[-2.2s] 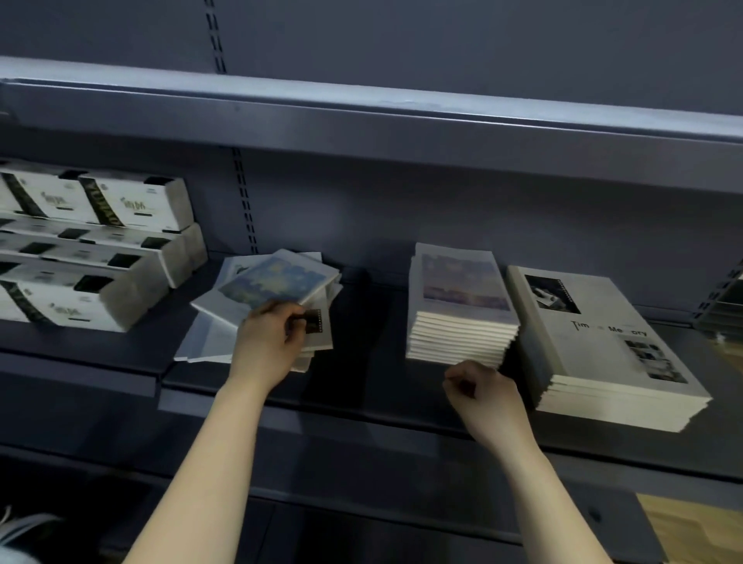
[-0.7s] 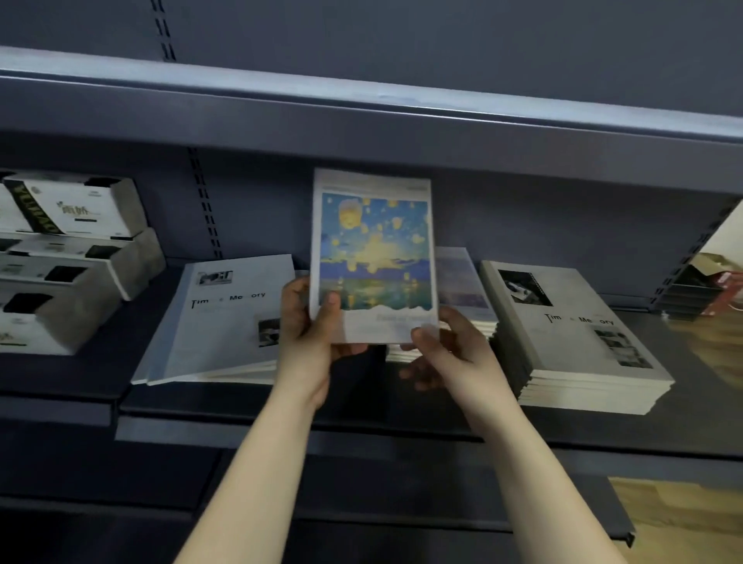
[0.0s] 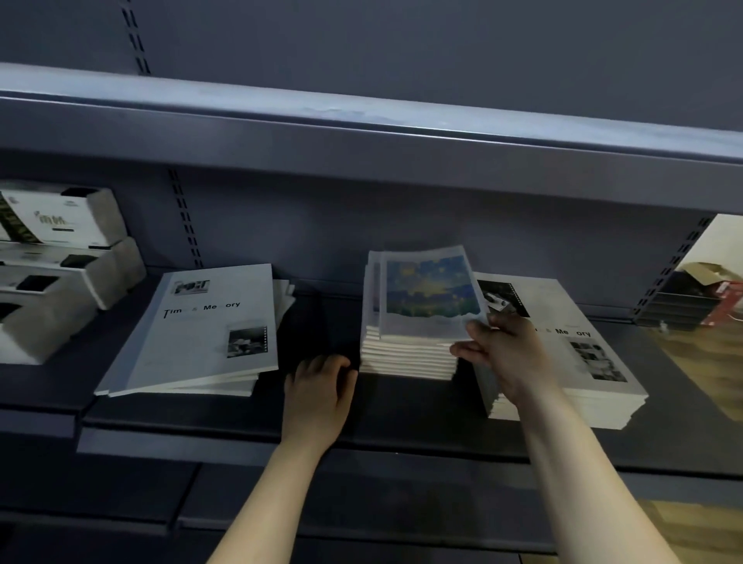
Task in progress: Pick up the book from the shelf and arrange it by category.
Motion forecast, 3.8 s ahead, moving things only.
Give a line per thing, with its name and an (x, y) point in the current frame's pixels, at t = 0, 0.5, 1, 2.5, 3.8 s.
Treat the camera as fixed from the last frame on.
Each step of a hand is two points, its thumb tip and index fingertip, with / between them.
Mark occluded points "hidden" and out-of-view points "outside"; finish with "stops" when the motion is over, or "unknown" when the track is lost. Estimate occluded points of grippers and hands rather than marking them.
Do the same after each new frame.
small notebook with sky lantern cover: (430, 291) (415, 287) stops
large white Time & Memory notebook: (203, 324) (203, 324) (203, 324) (214, 315) (526, 303)
left hand: (350, 370)/(347, 361) (358, 374)/(347, 357) (359, 372)/(349, 355) (159, 335)/(136, 323) (439, 370)/(456, 380)
right hand: (470, 325)/(467, 321) (454, 315)/(464, 333) (447, 312)/(468, 333) (350, 388)/(359, 404) (597, 363)/(593, 357)

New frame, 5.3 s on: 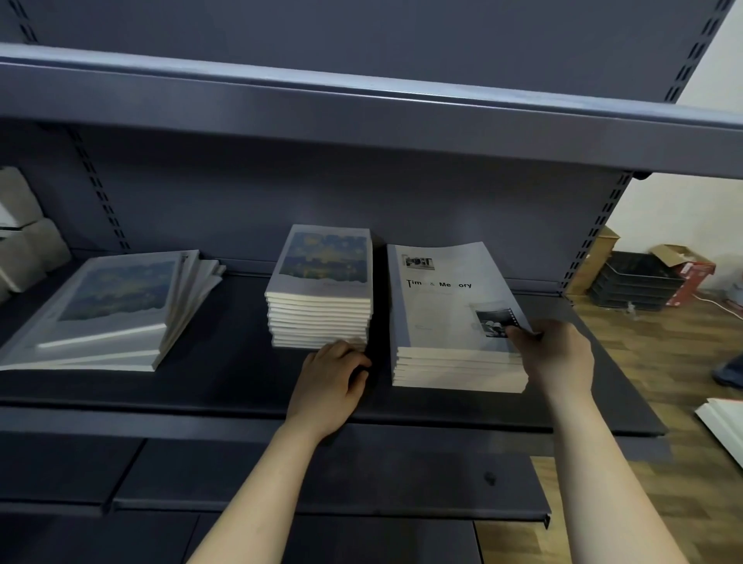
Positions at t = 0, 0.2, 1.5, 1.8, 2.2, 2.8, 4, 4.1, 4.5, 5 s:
small notebook with sky lantern cover: (118, 294) (118, 294) (113, 292) (117, 290) (125, 287) (247, 242) (328, 247) (325, 250) (326, 256) (324, 256)
left hand: (365, 369)/(371, 358) (365, 369)/(372, 358) (113, 330)/(98, 321) (103, 313)/(50, 305) (92, 294)/(67, 298) (197, 259)/(192, 246) (246, 335)/(250, 326) stops
right hand: (513, 325)/(524, 351) (511, 326)/(520, 347) (335, 339)/(332, 342) (303, 350)/(302, 355) (297, 360)/(296, 361) (306, 288)/(300, 285) (360, 270)/(368, 265) (358, 271)/(361, 267) (357, 279)/(360, 275) (360, 275)/(365, 293)

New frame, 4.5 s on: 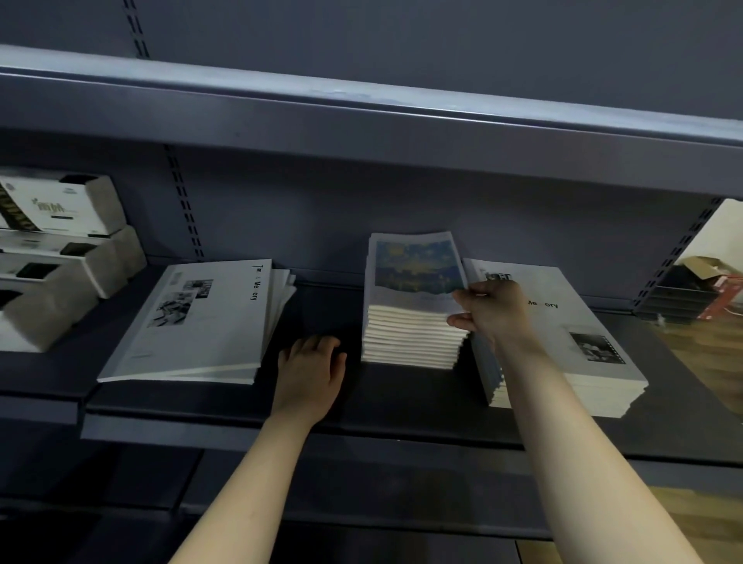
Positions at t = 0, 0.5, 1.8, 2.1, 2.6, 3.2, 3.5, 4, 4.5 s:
large white notebook with photo collage and vertical title: (197, 316) (197, 316) (201, 314) (210, 295) (325, 265) (404, 257) (439, 266) (551, 301) (553, 313)
left hand: (340, 352)/(337, 341) (343, 352)/(337, 340) (184, 340)/(122, 341) (159, 314)/(142, 307) (274, 308)/(256, 303) (358, 301)/(338, 287) (395, 318)/(384, 306) (407, 367)/(403, 377) (404, 374)/(396, 382)
right hand: (454, 297)/(461, 294) (458, 293)/(462, 311) (405, 384)/(397, 383) (404, 386)/(398, 385) (414, 318)/(400, 322) (461, 312)/(458, 295) (503, 320)/(497, 310) (618, 341)/(617, 342) (618, 351)/(618, 371)

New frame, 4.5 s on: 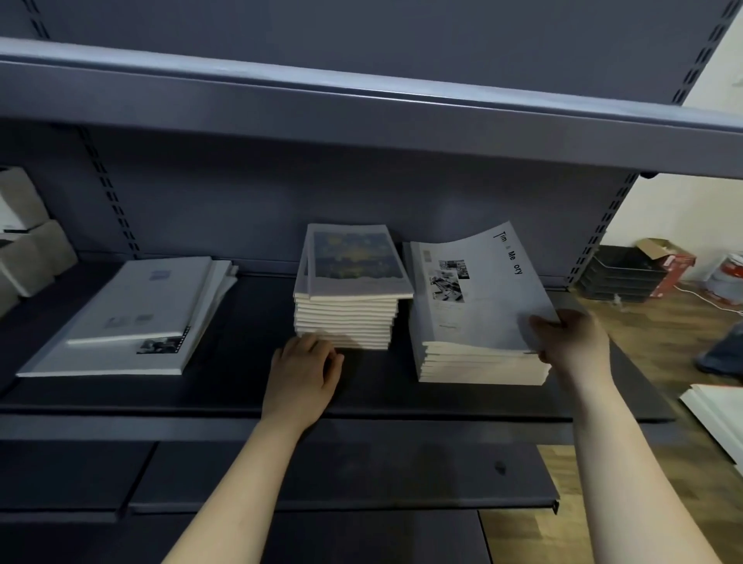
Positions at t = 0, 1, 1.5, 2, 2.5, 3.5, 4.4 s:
left hand: (335, 356)/(330, 364) (334, 356)/(331, 363) (281, 299)/(284, 289) (300, 288)/(303, 270) (285, 287)/(288, 278) (176, 316)/(144, 306) (99, 298)/(81, 287)
right hand: (533, 321)/(533, 340) (528, 318)/(546, 310) (415, 299)/(424, 291) (403, 294)/(400, 290) (393, 297)/(406, 298) (303, 355)/(303, 362) (303, 358)/(300, 363)

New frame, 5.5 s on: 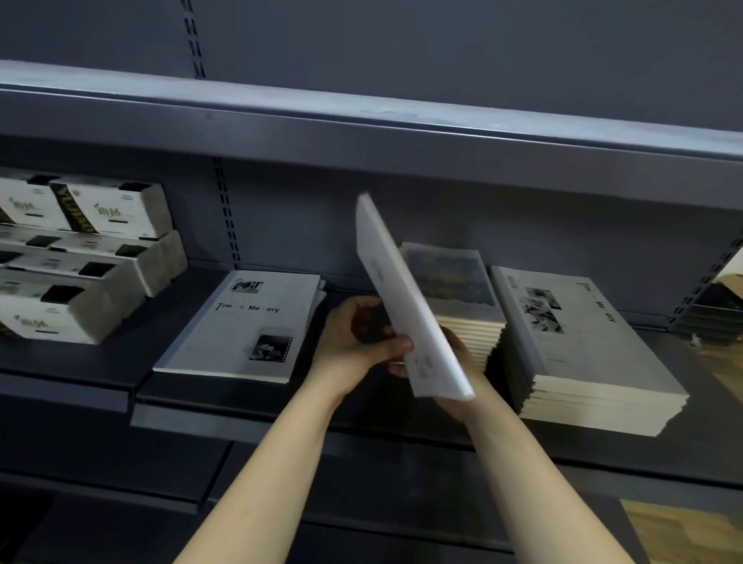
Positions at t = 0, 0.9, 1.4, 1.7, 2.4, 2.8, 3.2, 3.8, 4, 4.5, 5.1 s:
small blue Want to do notebook: (407, 300) (427, 295) (467, 268) (462, 276) (452, 276) stops
large white Time & Memory notebook: (245, 322) (245, 322) (245, 322) (245, 322) (245, 322) (245, 322) (245, 322) (201, 315) (213, 315) (248, 247) (495, 277)
left hand: (412, 344)/(387, 307) (398, 336)/(379, 284) (377, 346)/(372, 325) (382, 373)/(373, 344) (383, 379)/(373, 350) (372, 372)/(368, 350) (250, 339)/(237, 330) (228, 341)/(189, 328) (208, 326)/(190, 311) (239, 290)/(219, 270) (427, 311)/(412, 282)
right hand: (411, 323)/(398, 328) (453, 328)/(473, 288) (504, 293)/(507, 277) (494, 293)/(496, 292) (483, 297)/(494, 317) (487, 295)/(513, 302) (413, 364)/(419, 374) (385, 380)/(391, 376) (384, 380)/(391, 378) (381, 325)/(371, 340) (532, 331)/(532, 308)

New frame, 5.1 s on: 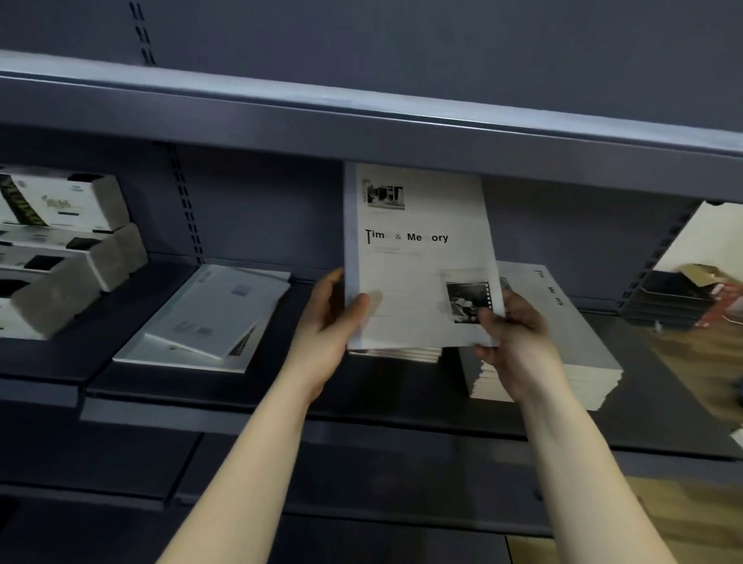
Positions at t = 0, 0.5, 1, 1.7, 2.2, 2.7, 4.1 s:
large white Time & Memory notebook: (421, 256) (535, 296) (535, 309) stops
left hand: (372, 294)/(359, 267) (425, 367)/(422, 369) (419, 373)/(419, 368) (418, 373)/(418, 366) (417, 376)/(420, 365) (315, 354)/(318, 342) (214, 339)/(156, 321)
right hand: (478, 313)/(478, 291) (598, 342)/(595, 331) (606, 334)/(606, 348) (594, 336)/(604, 352) (594, 338)/(604, 341) (468, 340)/(466, 346) (394, 369)/(390, 377)

